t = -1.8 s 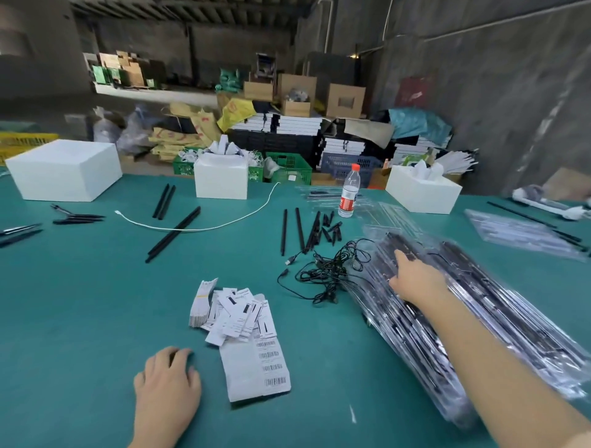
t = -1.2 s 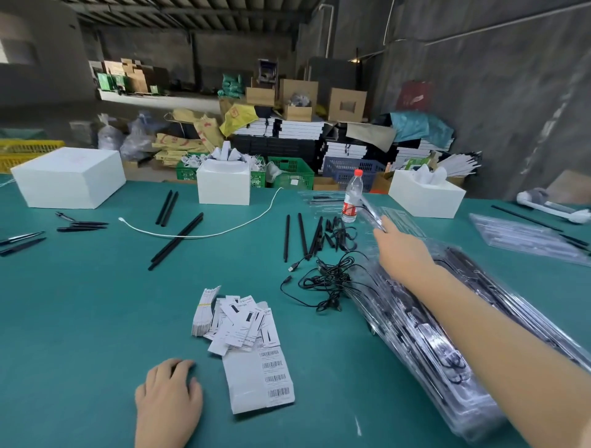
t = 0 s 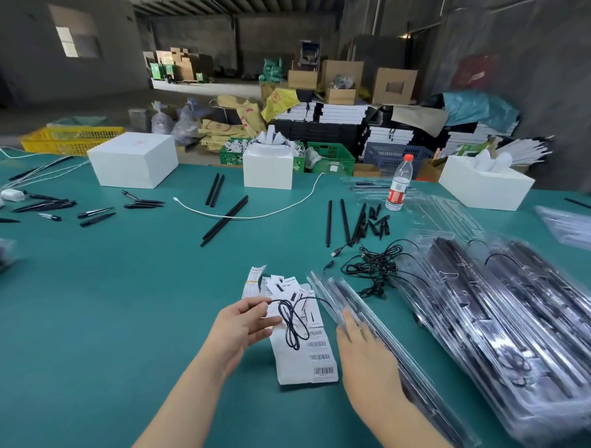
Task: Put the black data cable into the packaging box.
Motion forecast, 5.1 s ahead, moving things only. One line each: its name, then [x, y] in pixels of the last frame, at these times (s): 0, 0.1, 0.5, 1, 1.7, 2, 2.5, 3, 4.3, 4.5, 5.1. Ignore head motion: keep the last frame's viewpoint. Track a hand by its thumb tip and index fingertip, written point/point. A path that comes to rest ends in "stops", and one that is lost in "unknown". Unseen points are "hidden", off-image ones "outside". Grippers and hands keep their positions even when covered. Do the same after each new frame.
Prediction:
transparent plastic packaging box with black rods: [390, 349] [391, 353] [382, 343] [382, 343] [382, 343] [382, 343] [382, 343] [382, 343] [407, 347] [408, 345] [406, 342]
black data cable: [292, 323] [287, 327] [290, 334] [272, 334] [281, 331] [283, 334] [282, 340] [284, 342] [319, 325] stops
left hand: [266, 308]/[270, 304] [264, 313]/[269, 310] [278, 354]/[288, 354] [244, 316]/[246, 311] [293, 321]/[275, 316] [286, 321]/[275, 324] [271, 326]/[284, 323] [289, 344]/[290, 346] [320, 326]/[314, 330] [325, 322]/[315, 324] [318, 323]/[317, 321]
right hand: [351, 362]/[340, 317] [347, 373]/[340, 331] [325, 331]/[306, 308] [283, 330]/[279, 322] [287, 331]/[282, 313] [299, 340]/[296, 354] [285, 337]/[282, 337] [289, 341]/[283, 347] [334, 329]/[334, 303] stops

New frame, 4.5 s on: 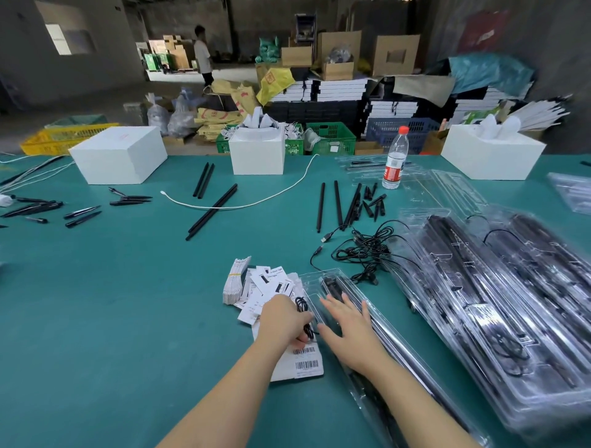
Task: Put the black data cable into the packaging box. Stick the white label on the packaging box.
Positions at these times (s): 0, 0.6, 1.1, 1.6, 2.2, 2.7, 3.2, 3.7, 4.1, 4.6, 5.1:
transparent plastic packaging box with black rods: [381, 342] [379, 338] [375, 336] [377, 340] [377, 341] [376, 338] [375, 335] [372, 334] [370, 334] [373, 334] [374, 336]
black data cable: [305, 316] [308, 314] [307, 314] [310, 319] [312, 315] [315, 312] [317, 310] stops
left hand: [309, 313]/[298, 317] [303, 314]/[302, 312] [305, 316]/[300, 317] [307, 315]/[302, 315] [312, 309]/[304, 315] [311, 316]/[310, 315] [308, 322]/[308, 312] [310, 323]/[304, 318] [286, 299]/[292, 308] [268, 295]/[260, 296] [286, 304]/[280, 305]
right hand: [318, 319]/[320, 292] [319, 321]/[320, 292] [319, 321]/[320, 293] [315, 330]/[320, 294] [316, 326]/[320, 294] [320, 324]/[319, 295] [318, 327]/[319, 296] [318, 327]/[314, 299] [318, 331]/[314, 300] [317, 331]/[313, 302] [319, 326]/[317, 298]

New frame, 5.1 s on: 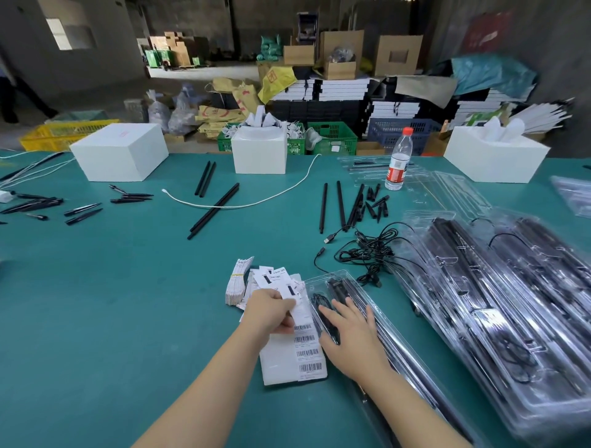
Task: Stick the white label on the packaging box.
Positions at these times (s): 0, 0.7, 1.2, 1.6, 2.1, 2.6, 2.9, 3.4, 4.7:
transparent plastic packaging box with black rods: [383, 342] [383, 343] [383, 347] [383, 347] [384, 347] [384, 345] [382, 343] [380, 340] [373, 333]
small white paper card: [289, 297] [307, 317] [317, 310] [326, 311] [324, 309] [321, 305] [321, 305] [321, 305] hidden
left hand: [290, 306]/[284, 307] [299, 318]/[293, 317] [306, 313]/[312, 311] [318, 302]/[321, 309] [320, 310]/[321, 313] [314, 301]/[296, 310] [315, 292]/[298, 279] [307, 289]/[299, 287] [307, 274]/[306, 274]
right hand: [323, 329]/[321, 300] [327, 324]/[323, 296] [327, 321]/[325, 295] [327, 323]/[325, 295] [321, 331]/[322, 299] [317, 339]/[322, 300] [320, 338]/[323, 301] [319, 339]/[324, 302] [332, 332]/[322, 283]

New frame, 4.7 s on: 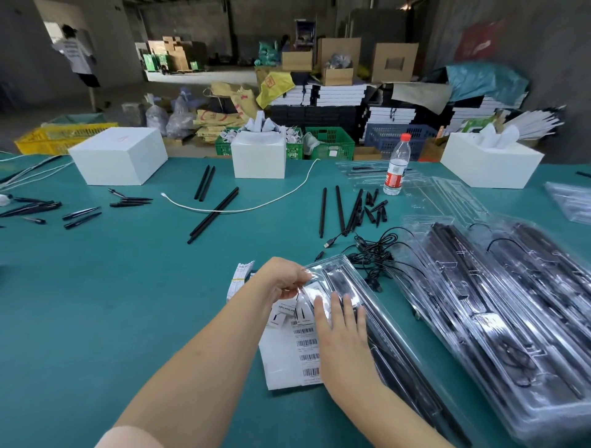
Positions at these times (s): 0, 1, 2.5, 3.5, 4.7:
transparent plastic packaging box with black rods: [374, 337] [337, 293] [349, 314] [346, 305] [345, 298]
black data cable: hidden hidden [337, 256] hidden [321, 248]
left hand: [309, 278]/[307, 278] [285, 229]/[293, 253] [315, 280]/[323, 282] [349, 318]/[347, 306] [405, 341]/[413, 314]
right hand: [334, 336]/[324, 287] [339, 315]/[333, 279] [397, 322]/[381, 330] [354, 386]/[347, 336] [400, 358]/[401, 354]

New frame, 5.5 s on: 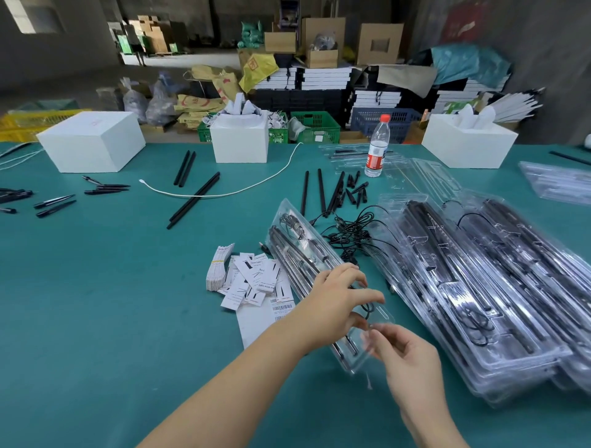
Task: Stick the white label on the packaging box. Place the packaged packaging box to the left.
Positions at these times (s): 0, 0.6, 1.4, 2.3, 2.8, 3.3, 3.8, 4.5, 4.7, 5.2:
transparent plastic packaging box with black rods: [319, 272] [318, 272] [315, 274] [331, 296] [327, 291] stops
black data cable: [294, 224] [296, 225] [296, 225] [313, 243] stops
white barcode label sheet: [261, 321] [261, 321] [261, 321] [270, 335] [257, 334] [248, 321] [244, 319] [249, 347] [259, 340] [259, 340]
small white barcode label: [273, 350] [273, 350] [273, 350] [273, 350] [273, 350] [262, 324] [257, 329] [281, 306] [298, 323] [328, 334]
left hand: [369, 319]/[381, 295] [370, 315]/[383, 296] [365, 310]/[385, 294] [271, 332]/[270, 311] [255, 360]/[264, 327] [249, 331]/[258, 323] [253, 335]/[266, 322] [262, 376]/[262, 349] [273, 310]/[280, 320] [317, 317]/[325, 315]
right hand: [370, 334]/[365, 332] [370, 334]/[368, 329] [360, 325]/[363, 330] [375, 335]/[387, 356] [315, 366]/[312, 362] [262, 339]/[263, 307] [265, 326]/[267, 331] [296, 301]/[286, 305] [312, 313]/[303, 324] [336, 338]/[334, 322]

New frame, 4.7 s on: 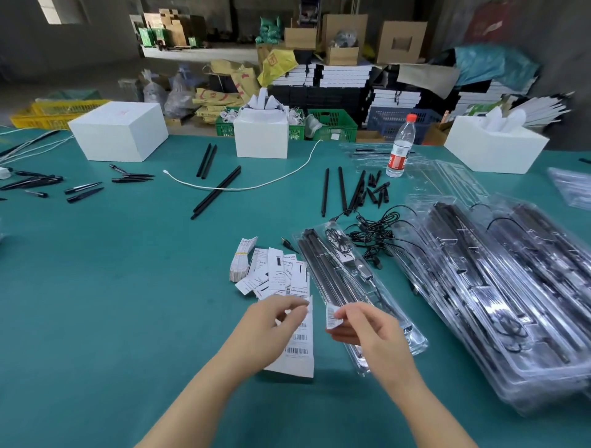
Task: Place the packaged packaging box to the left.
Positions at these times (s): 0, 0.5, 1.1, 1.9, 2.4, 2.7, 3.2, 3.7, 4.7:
transparent plastic packaging box with black rods: [354, 290] [354, 290] [351, 294] [338, 301] [337, 301] [337, 302] [337, 300] [335, 296] [340, 293]
black data cable: [338, 240] [338, 240] [341, 241] [338, 246] [339, 246] [339, 246] [339, 246] [338, 247] [349, 245]
small white barcode label: [334, 317] [355, 330] [350, 310] [366, 326] [364, 325] [363, 327] [363, 326] [364, 324] [365, 310]
left hand: [303, 304]/[308, 314] [345, 313]/[353, 312] [346, 295]/[349, 297] [373, 318]/[366, 315] [370, 324]/[364, 307] [370, 314]/[360, 298] [372, 335]/[362, 295] [370, 324]/[367, 307] [377, 360]/[367, 338]
right hand: [342, 309]/[333, 319] [364, 336]/[362, 319] [402, 334]/[405, 313] [367, 359]/[377, 338] [366, 366]/[371, 340] [365, 366]/[370, 343] [365, 359]/[379, 342] [384, 335]/[381, 345] [369, 318]/[364, 329]

